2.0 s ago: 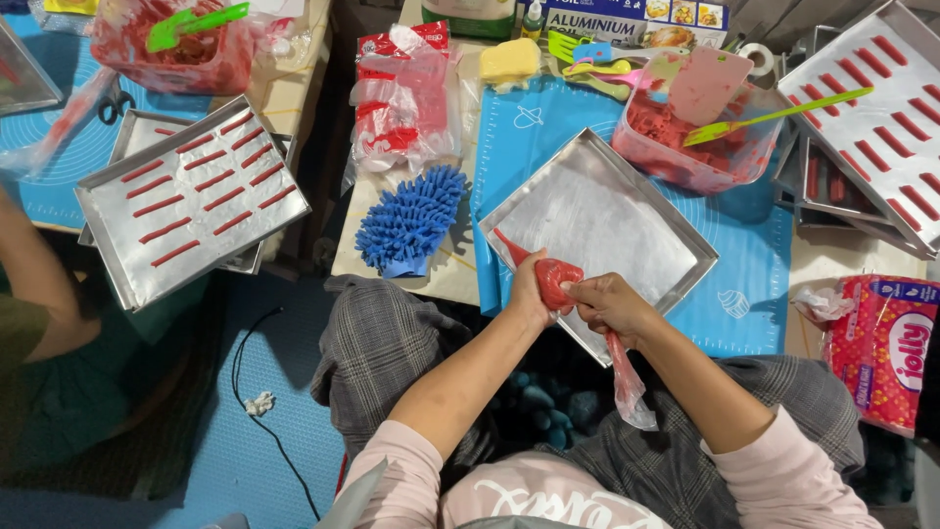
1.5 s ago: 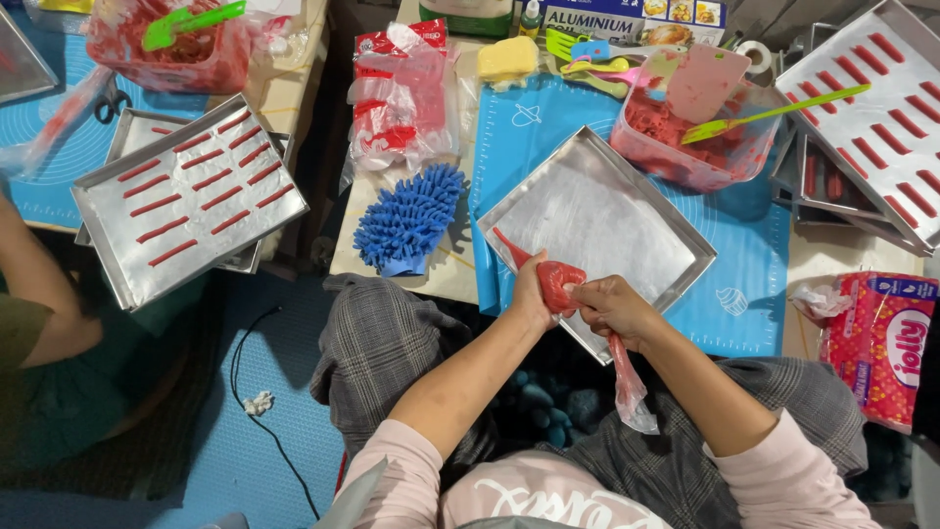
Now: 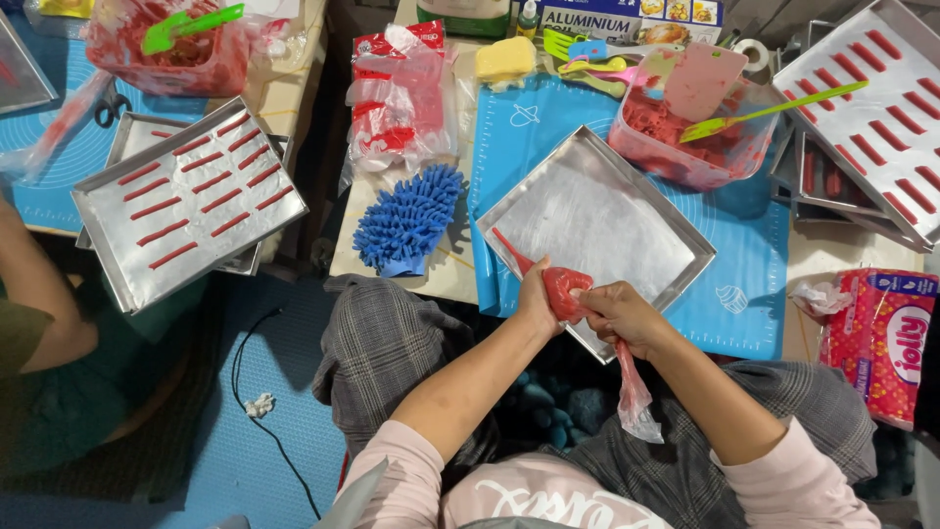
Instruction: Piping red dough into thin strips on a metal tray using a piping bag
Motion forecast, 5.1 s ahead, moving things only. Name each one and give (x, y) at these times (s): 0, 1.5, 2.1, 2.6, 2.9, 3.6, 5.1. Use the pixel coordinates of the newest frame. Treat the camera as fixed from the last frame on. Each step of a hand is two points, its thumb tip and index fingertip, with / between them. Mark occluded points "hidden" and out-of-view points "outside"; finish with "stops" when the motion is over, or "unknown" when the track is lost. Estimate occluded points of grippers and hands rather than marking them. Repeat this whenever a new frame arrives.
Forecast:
piping bag of red dough: (566, 291) (570, 256) (566, 256) (567, 257) (566, 258) (571, 262) (585, 278)
left hand: (546, 254)/(557, 270) (544, 216)/(554, 233) (539, 214)/(552, 236) (541, 217)/(548, 240) (539, 217)/(548, 239) (539, 222)/(550, 245) (555, 233)/(563, 256)
right hand: (574, 290)/(591, 319) (584, 255)/(592, 278) (581, 256)/(586, 279) (580, 256)/(585, 279) (581, 257)/(589, 280) (583, 263)/(595, 287) (597, 276)/(608, 301)

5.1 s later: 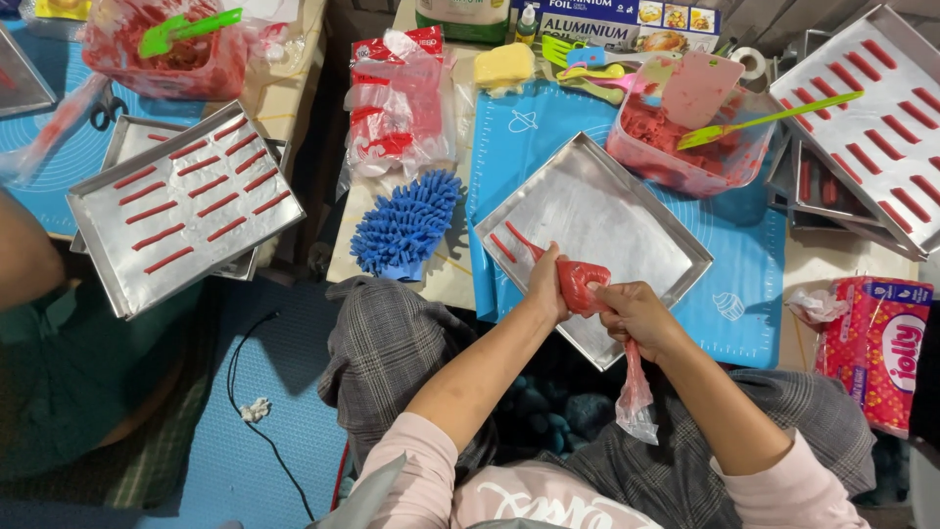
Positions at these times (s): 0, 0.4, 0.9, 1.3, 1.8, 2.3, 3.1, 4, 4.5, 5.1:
piping bag of red dough: (582, 285) (583, 287) (582, 285) (581, 285) (583, 254) (579, 248) (583, 247) (587, 251) (593, 257) (598, 265)
left hand: (552, 240)/(560, 262) (554, 242)/(559, 263) (552, 243)/(558, 266) (555, 248)/(563, 265) (539, 213)/(564, 226) (539, 209)/(559, 224) (541, 210)/(559, 226) (551, 213)/(566, 228) (555, 217)/(571, 232) (562, 224)/(575, 238)
right hand: (594, 284)/(604, 308) (596, 284)/(608, 310) (594, 282)/(604, 308) (594, 282)/(607, 307) (605, 255)/(613, 278) (599, 249)/(605, 269) (600, 252)/(602, 271) (607, 255)/(608, 276) (614, 259)/(615, 280) (617, 265)/(620, 290)

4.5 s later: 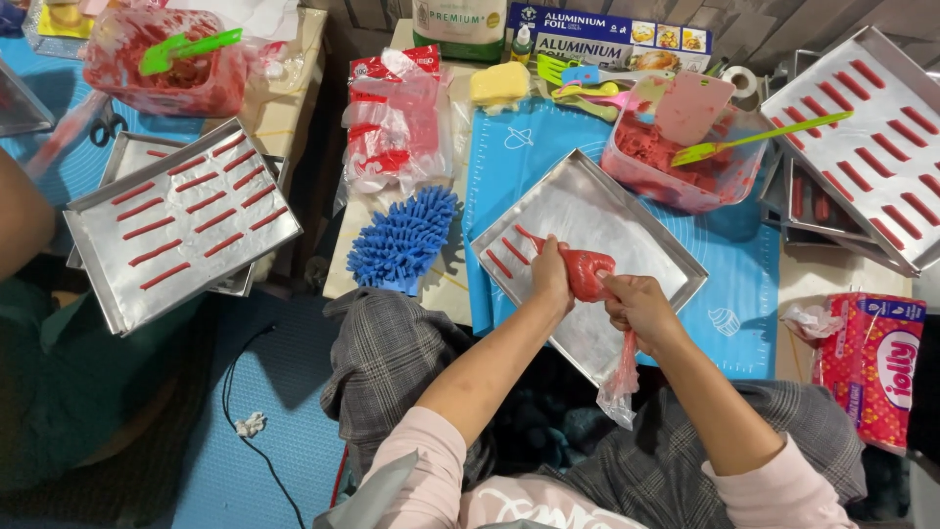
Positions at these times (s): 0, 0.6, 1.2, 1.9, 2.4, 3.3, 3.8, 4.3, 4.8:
piping bag of red dough: (587, 273) (593, 281) (597, 284) (596, 284) (622, 276) (590, 252) (595, 250) (608, 248) (569, 234)
left hand: (550, 233)/(565, 248) (557, 240)/(569, 254) (562, 244)/(574, 258) (563, 244)/(575, 257) (632, 239)/(616, 252) (614, 225)/(601, 222) (622, 232)/(615, 227) (647, 273)/(629, 255) (583, 207)/(572, 214)
right hand: (609, 275)/(609, 297) (611, 281)/(615, 306) (616, 285)/(622, 309) (613, 284)/(617, 309) (636, 276)/(646, 306) (612, 272)/(606, 305) (605, 286)/(597, 299) (607, 276)/(611, 289) (590, 270)/(581, 272)

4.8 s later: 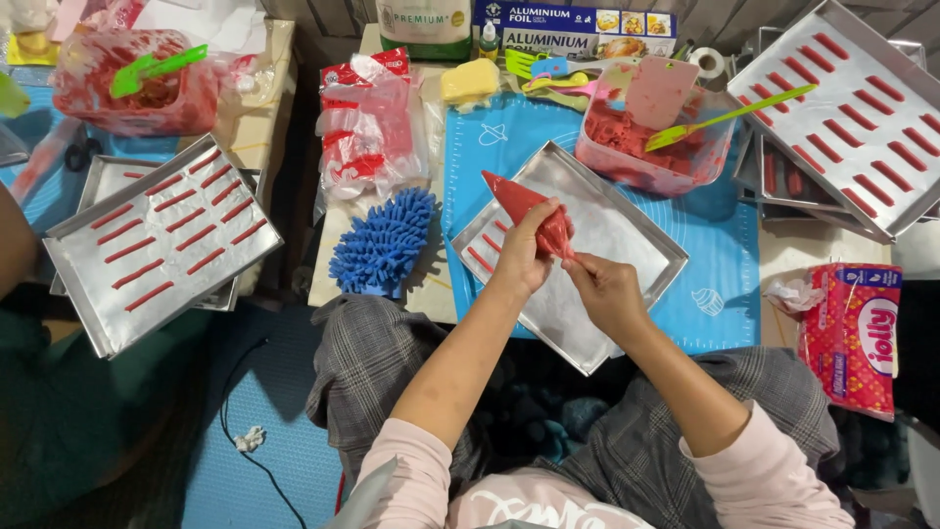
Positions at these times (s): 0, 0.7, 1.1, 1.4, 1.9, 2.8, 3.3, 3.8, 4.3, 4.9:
piping bag of red dough: (546, 228) (557, 235) (569, 245) (562, 246) (568, 251) stops
left hand: (557, 200)/(549, 208) (573, 210)/(565, 221) (579, 217)/(580, 227) (562, 207)/(562, 213) (575, 220)/(574, 234) (571, 220)/(586, 248) (570, 218)/(582, 244) (570, 218)/(574, 243) stops
right hand: (569, 262)/(561, 265) (562, 263)/(575, 295) (586, 258)/(589, 290) (583, 264)/(579, 286) (573, 259)/(582, 280) (569, 253)/(578, 272) (571, 253)/(576, 270) (574, 254)/(578, 270) (576, 256)/(582, 272) (578, 258)/(584, 276)

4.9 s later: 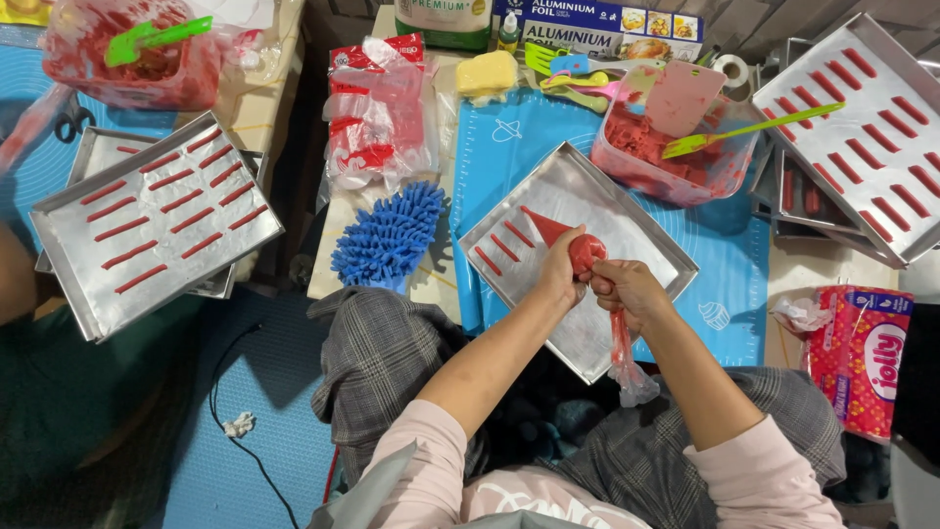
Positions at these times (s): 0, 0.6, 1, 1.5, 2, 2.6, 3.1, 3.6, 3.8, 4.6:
piping bag of red dough: (583, 253) (586, 256) (589, 259) (595, 265) (599, 269) (602, 270) (602, 269) (616, 254) (614, 242) (602, 221)
left hand: (583, 221)/(583, 245) (584, 227)/(583, 249) (584, 230)/(585, 252) (589, 233)/(588, 255) (597, 237)/(595, 258) (598, 239)/(596, 259) (597, 236)/(595, 258) (617, 214)/(612, 232) (615, 206)/(611, 224) (583, 186)/(595, 199)
right hand: (589, 259)/(595, 278) (595, 264)/(602, 280) (597, 267)/(608, 284) (599, 268)/(609, 287) (608, 276)/(619, 292) (610, 277)/(621, 293) (611, 274)/(624, 290) (628, 264)/(635, 281) (628, 253)/(627, 272) (614, 231)/(616, 248)

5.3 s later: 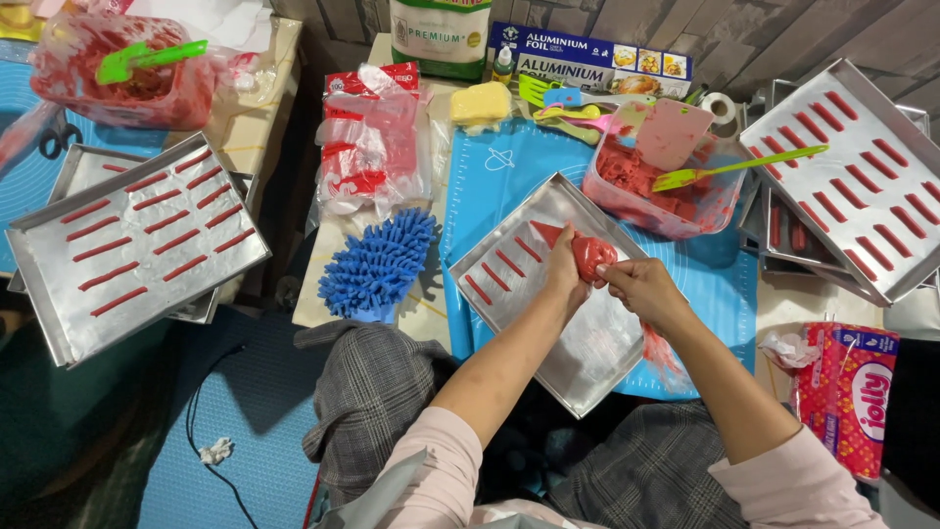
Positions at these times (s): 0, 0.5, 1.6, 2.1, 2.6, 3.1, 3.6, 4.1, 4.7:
piping bag of red dough: (592, 257) (593, 259) (598, 261) (601, 264) (605, 268) (606, 271) (610, 274) stops
left hand: (568, 220)/(578, 235) (568, 221)/(577, 236) (569, 222)/(582, 239) (570, 223)/(582, 243) (574, 225)/(583, 245) (574, 228)/(583, 248) (581, 233)/(586, 252) stops
right hand: (604, 268)/(601, 285) (604, 268)/(602, 286) (609, 271)/(606, 289) (611, 273)/(609, 291) (614, 278)/(611, 296) (615, 280)/(614, 300) (618, 285)/(617, 304) stops

